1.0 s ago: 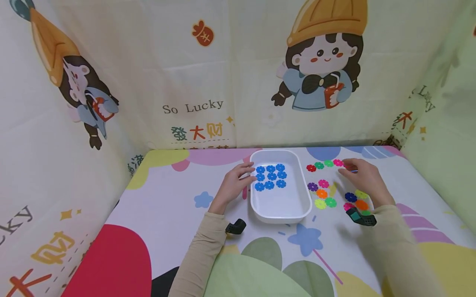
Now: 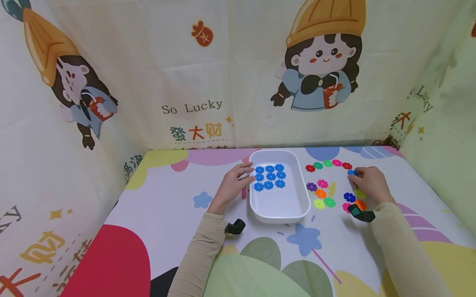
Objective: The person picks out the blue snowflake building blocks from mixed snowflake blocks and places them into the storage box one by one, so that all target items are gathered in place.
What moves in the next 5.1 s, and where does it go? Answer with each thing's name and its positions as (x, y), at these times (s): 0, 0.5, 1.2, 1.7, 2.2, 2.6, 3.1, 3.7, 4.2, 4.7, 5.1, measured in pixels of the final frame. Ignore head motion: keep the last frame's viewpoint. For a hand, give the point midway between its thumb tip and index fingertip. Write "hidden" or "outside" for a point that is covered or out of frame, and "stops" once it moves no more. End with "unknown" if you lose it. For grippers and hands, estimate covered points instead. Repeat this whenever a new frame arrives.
blue snowflake block: (352, 172) (352, 173) (353, 173) (354, 173) (353, 174) (352, 176) (349, 178) (332, 169) (306, 159) (279, 163) (269, 170)
right hand: (356, 176) (355, 177) (355, 176) (355, 177) (354, 177) (353, 181) (349, 182) (331, 171) (305, 162) (279, 166) (269, 172)

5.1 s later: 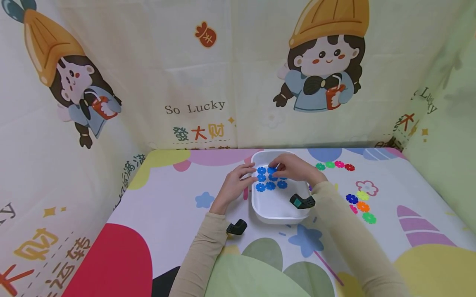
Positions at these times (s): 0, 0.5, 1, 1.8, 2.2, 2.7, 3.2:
blue snowflake block: (271, 171) (264, 178) (263, 192) (265, 197) stops
right hand: (271, 173) (264, 181) (263, 194) (263, 200) stops

